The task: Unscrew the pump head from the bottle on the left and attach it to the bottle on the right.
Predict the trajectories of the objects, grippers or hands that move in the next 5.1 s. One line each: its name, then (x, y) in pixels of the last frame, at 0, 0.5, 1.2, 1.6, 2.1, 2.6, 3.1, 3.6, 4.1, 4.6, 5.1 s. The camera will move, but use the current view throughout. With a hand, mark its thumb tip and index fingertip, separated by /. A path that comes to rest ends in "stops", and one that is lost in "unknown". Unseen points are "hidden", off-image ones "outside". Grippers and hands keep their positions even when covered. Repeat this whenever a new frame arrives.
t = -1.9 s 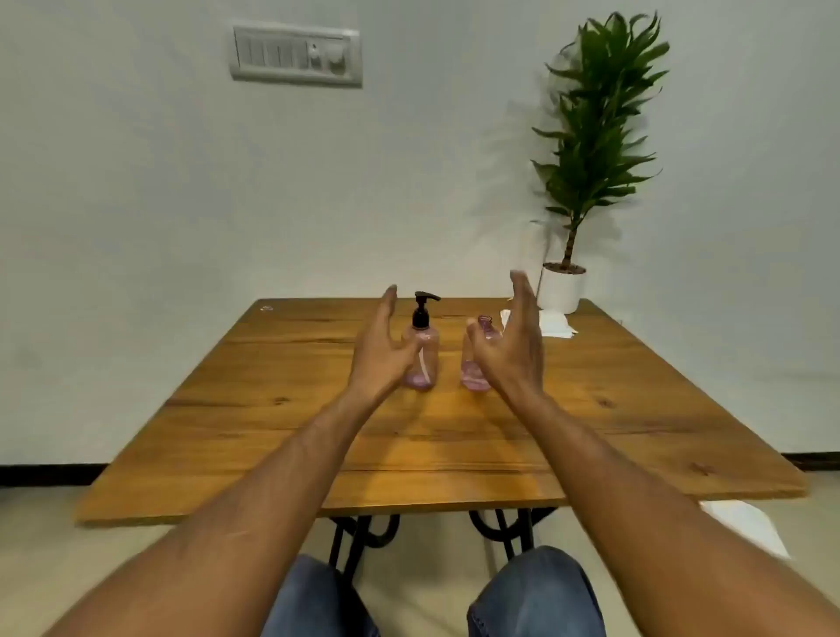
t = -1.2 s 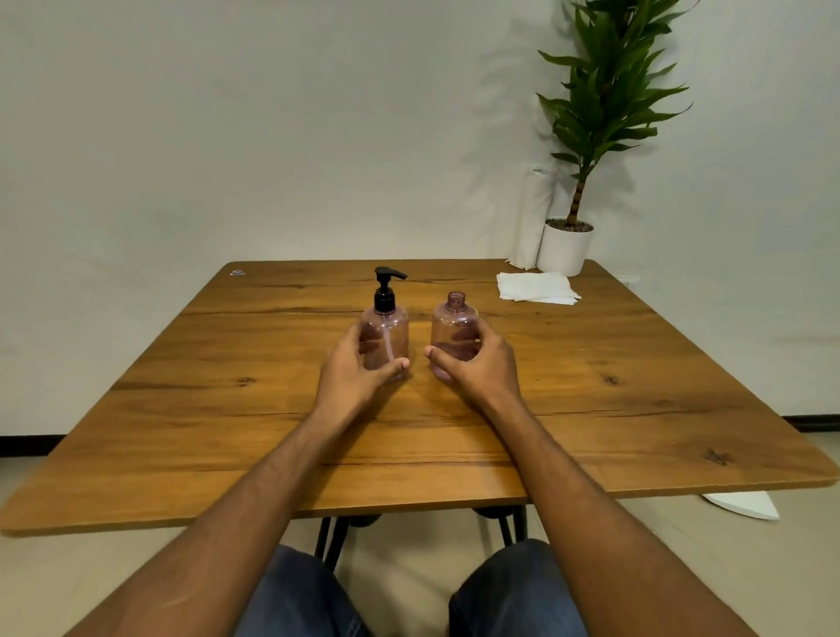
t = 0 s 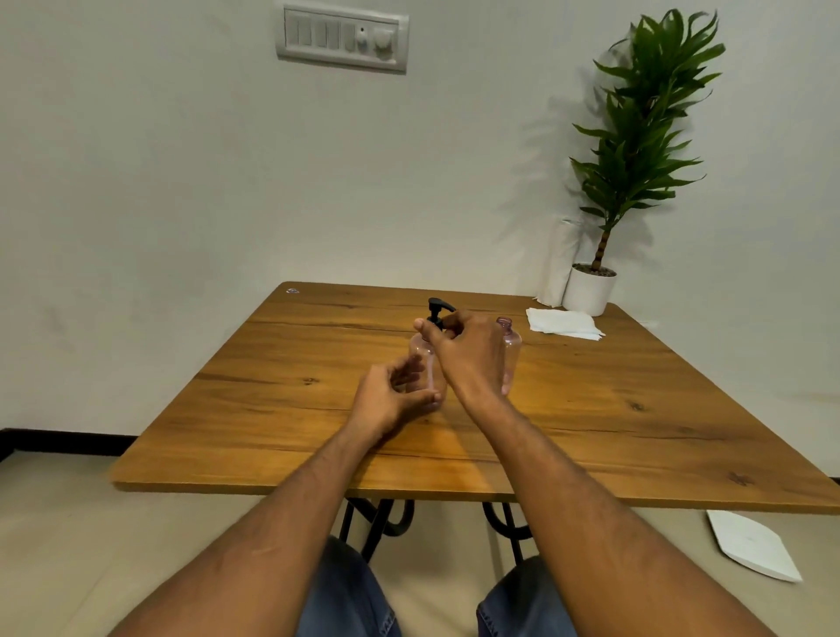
black pump head: (436, 314) (436, 314) (434, 316) (436, 316) (436, 316) (435, 316) (437, 312) (451, 288) (539, 248) (570, 241) (547, 250)
left hand: (437, 398)/(419, 359) (438, 395)/(419, 355) (438, 394)/(419, 351) (433, 392)/(418, 351) (441, 394)/(424, 355) (447, 392)/(425, 354) (436, 393)/(420, 353) (442, 393)/(421, 352) (443, 392)/(421, 352) (516, 372)/(484, 309) (519, 383)/(470, 332)
right hand: (420, 319)/(436, 324) (423, 325)/(444, 308) (420, 322)/(452, 300) (421, 327)/(462, 285) (419, 327)/(447, 316) (422, 330)/(441, 313) (430, 324)/(441, 310) (434, 298)/(454, 289) (521, 254)/(543, 252) (555, 245)/(576, 238) (532, 259)/(549, 250)

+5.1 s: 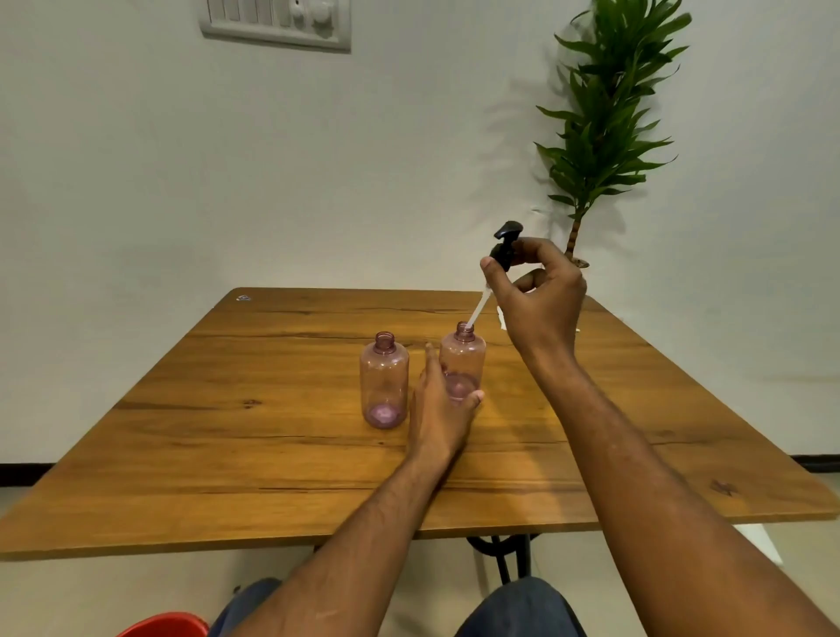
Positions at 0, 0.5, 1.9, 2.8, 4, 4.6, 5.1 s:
black pump head: (505, 246) (486, 325) stops
clear pink plastic bottle: (461, 364) (474, 379) stops
left hand: (485, 394)/(430, 339) (497, 413)/(462, 367) (496, 409)/(465, 364) (494, 409)/(465, 365) (494, 407)/(465, 364) (487, 405)/(467, 369) (485, 405)/(459, 351)
right hand: (488, 257)/(509, 245) (465, 337)/(486, 322) (475, 332)/(482, 330) (468, 338)/(492, 338) (481, 328)/(479, 326) (472, 328)/(484, 329) (465, 341)/(488, 317)

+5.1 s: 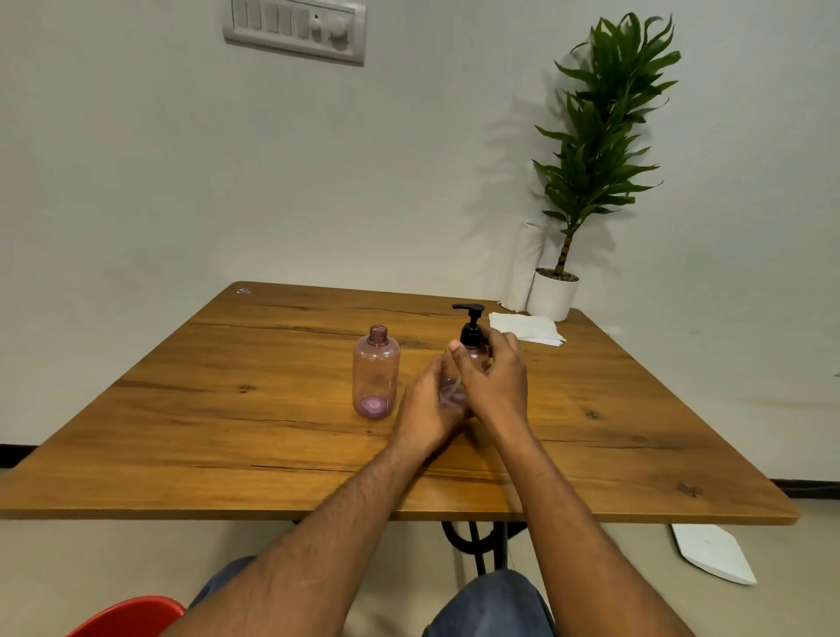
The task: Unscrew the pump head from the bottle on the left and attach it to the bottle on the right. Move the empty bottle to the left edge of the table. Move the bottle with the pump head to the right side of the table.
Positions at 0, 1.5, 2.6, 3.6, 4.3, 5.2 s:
black pump head: (472, 327) (446, 330) (469, 327) (470, 327) (475, 324) (672, 367)
clear pink plastic bottle: (375, 374) (83, 408) stops
clear pink plastic bottle: (457, 377) (433, 380) (454, 372) (452, 375) (464, 370) (650, 419)
left hand: (470, 401)/(448, 349) outside/(50, 400) (351, 398)/(349, 375) (323, 388)/(319, 383) (338, 394)/(331, 384) (639, 382)/(656, 411)
right hand: (454, 338)/(477, 318) (92, 447)/(117, 386) (422, 356)/(475, 297) (442, 350)/(473, 307) (431, 368)/(496, 327) (632, 421)/(687, 396)

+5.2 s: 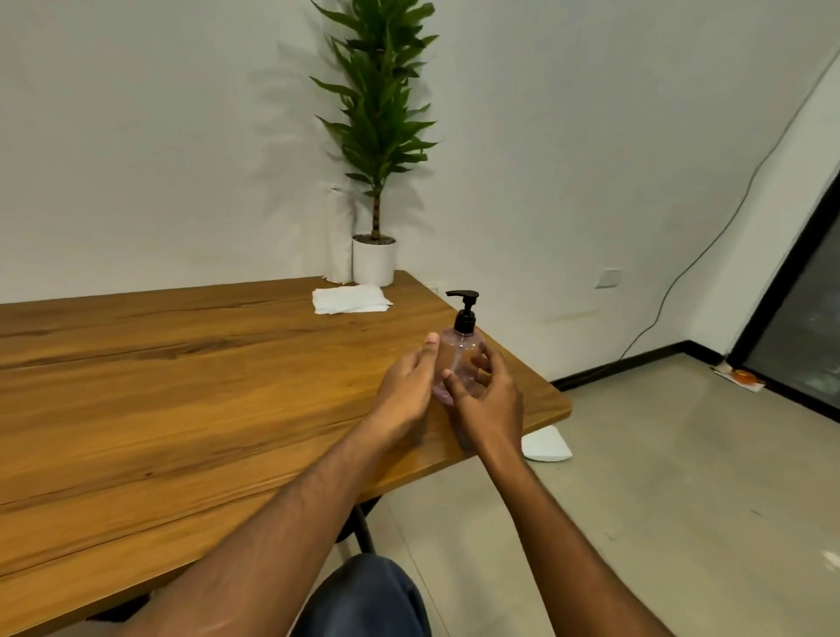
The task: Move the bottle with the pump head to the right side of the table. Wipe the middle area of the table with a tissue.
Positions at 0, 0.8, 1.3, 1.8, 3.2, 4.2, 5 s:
white tissue: hidden (337, 296) (327, 297) (325, 273) (136, 405) (195, 358) (167, 408)
left hand: (437, 334)/(456, 356) (94, 372)/(63, 331) (90, 367)/(70, 340) (79, 364)/(69, 340) (13, 447)/(35, 400) (6, 447)/(21, 395) (3, 442)/(13, 404)
right hand: (442, 371)/(483, 335) (333, 316)/(336, 308) (337, 303)/(339, 306) (344, 262)/(346, 267) (115, 427)/(105, 409) (139, 377)/(163, 356) (101, 451)/(129, 407)

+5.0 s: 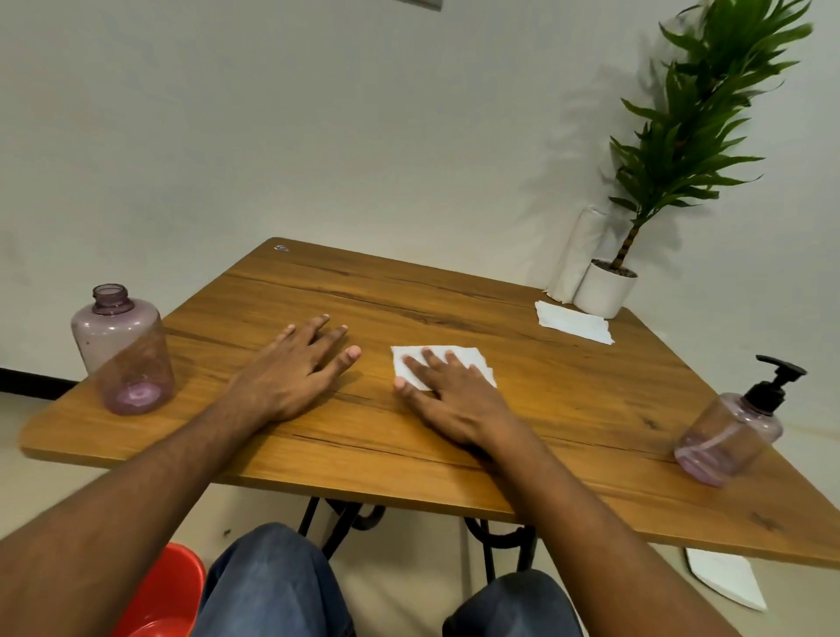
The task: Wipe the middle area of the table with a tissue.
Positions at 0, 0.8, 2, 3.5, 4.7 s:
white tissue: (442, 366) (400, 314) (422, 301) (435, 412) (158, 484)
left hand: (355, 349)/(344, 322) (356, 348)/(332, 299) (353, 338)/(333, 301) (354, 348)/(342, 331) (18, 539)/(35, 520)
right hand: (397, 382)/(406, 354) (359, 318)/(371, 303) (394, 297)/(396, 290) (439, 428)/(429, 416) (85, 519)/(65, 520)

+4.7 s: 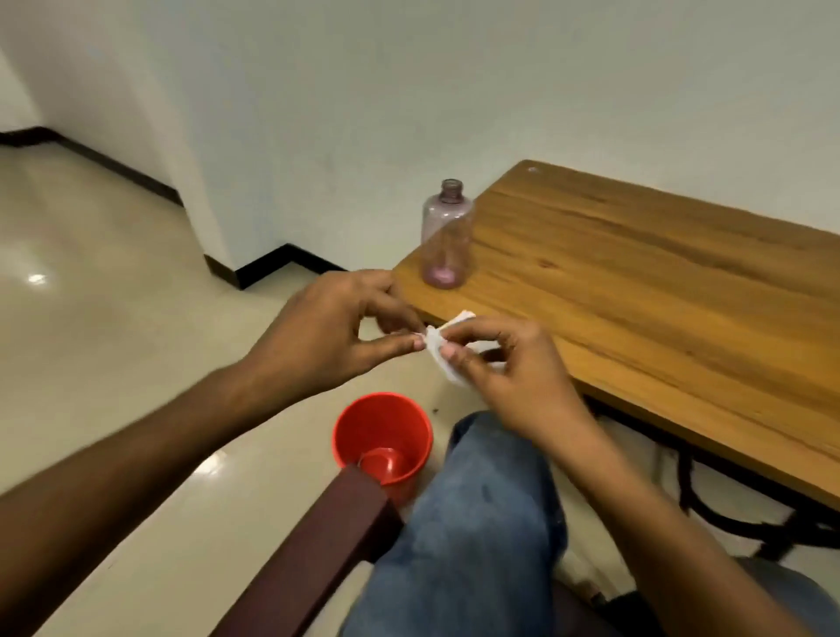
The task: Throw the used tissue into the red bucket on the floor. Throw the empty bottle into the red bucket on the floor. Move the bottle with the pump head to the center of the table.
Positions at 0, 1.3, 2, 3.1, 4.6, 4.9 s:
clear pink plastic bottle: (448, 238) (448, 233) (325, 357) (381, 451) hidden hidden
white tissue: (451, 345) (388, 458) (388, 458) (388, 458) hidden hidden
left hand: (426, 339)/(425, 333) (426, 176)/(429, 184) (267, 324)/(317, 321) (328, 309)/(345, 292) outside outside
right hand: (442, 345)/(435, 340) (455, 214)/(501, 182) (330, 378)/(336, 328) (393, 366)/(385, 310) outside outside

